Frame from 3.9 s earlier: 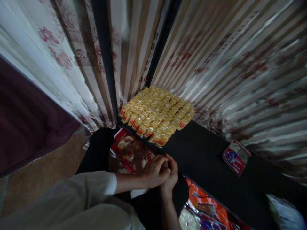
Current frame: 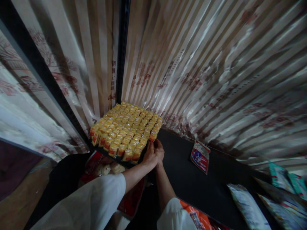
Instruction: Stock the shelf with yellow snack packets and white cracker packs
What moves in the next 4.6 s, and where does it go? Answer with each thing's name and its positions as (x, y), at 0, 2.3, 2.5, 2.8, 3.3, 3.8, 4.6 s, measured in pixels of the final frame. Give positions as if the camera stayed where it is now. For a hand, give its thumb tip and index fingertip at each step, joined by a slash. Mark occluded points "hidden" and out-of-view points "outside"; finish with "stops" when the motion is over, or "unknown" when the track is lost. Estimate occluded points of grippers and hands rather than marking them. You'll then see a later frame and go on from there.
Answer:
yellow snack packet: hidden hidden hidden hidden (114, 190) (131, 187) (154, 147)

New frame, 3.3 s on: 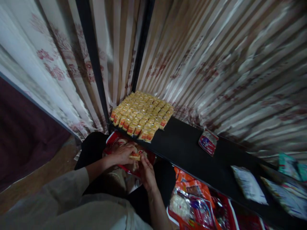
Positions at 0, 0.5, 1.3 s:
yellow snack packet: (135, 157) (150, 155) (167, 130)
left hand: (135, 162)/(135, 156) (144, 154)/(145, 153) (168, 144)/(165, 138)
right hand: (142, 157)/(141, 155) (157, 155)/(159, 149) (168, 132)/(170, 130)

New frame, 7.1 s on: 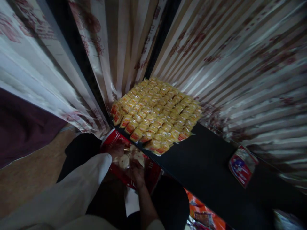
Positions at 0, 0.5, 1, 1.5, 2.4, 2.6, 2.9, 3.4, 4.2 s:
yellow snack packet: hidden (140, 160) (145, 165) (154, 164) (176, 138) (175, 136) stops

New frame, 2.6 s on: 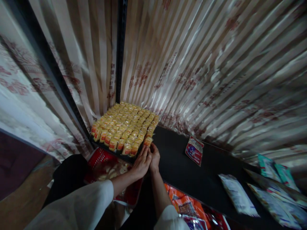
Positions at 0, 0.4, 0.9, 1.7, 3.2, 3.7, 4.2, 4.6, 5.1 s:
yellow snack packet: hidden hidden (133, 149) (133, 149) (149, 157) (148, 145) (146, 145) (146, 144) (147, 142)
left hand: (150, 156)/(148, 147) (149, 153)/(148, 145) (149, 152)/(148, 144) (122, 166)/(124, 154) (143, 161)/(145, 157) (149, 157)/(151, 147) (153, 152)/(157, 146) (155, 151)/(156, 143) (149, 159)/(147, 150)
right hand: (148, 147)/(150, 143) (148, 145)/(150, 140) (148, 144)/(149, 141) (138, 157)/(138, 154) (148, 162)/(152, 160) (149, 152)/(149, 147) (148, 148)/(149, 145) (147, 147)/(149, 143) (159, 138)/(159, 135)

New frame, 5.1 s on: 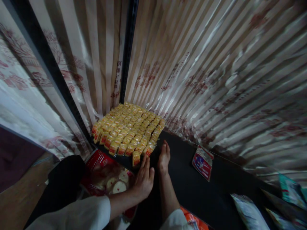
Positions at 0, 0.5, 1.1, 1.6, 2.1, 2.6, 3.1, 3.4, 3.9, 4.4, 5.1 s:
yellow snack packet: (136, 158) (136, 158) (136, 158) (136, 158) (136, 158) (136, 158) (136, 158) (136, 158) (136, 158) (138, 161) (149, 152)
left hand: (152, 169)/(149, 157) (153, 172)/(151, 160) (152, 167)/(150, 157) (153, 165)/(149, 156) (154, 165)/(152, 156) (154, 163)/(151, 154) (156, 161)/(153, 153) (154, 162)/(153, 153) (142, 177)/(147, 163) (132, 176)/(136, 162) (146, 168)/(149, 155)

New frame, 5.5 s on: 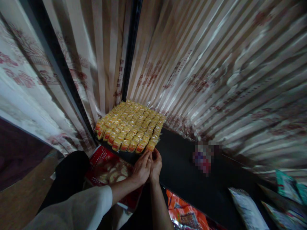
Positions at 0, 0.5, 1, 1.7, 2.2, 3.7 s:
yellow snack packet: hidden (116, 145) (116, 145) (114, 145) (143, 158) (147, 153)
left hand: (148, 160)/(151, 152) (148, 161)/(150, 152) (114, 156)/(114, 148) (111, 150)/(112, 146) (136, 162)/(140, 156) (141, 163)/(146, 155)
right hand: (150, 152)/(153, 149) (150, 152)/(154, 148) (126, 160)/(127, 155) (117, 155)/(117, 148) (141, 167)/(144, 162) (148, 162)/(151, 156)

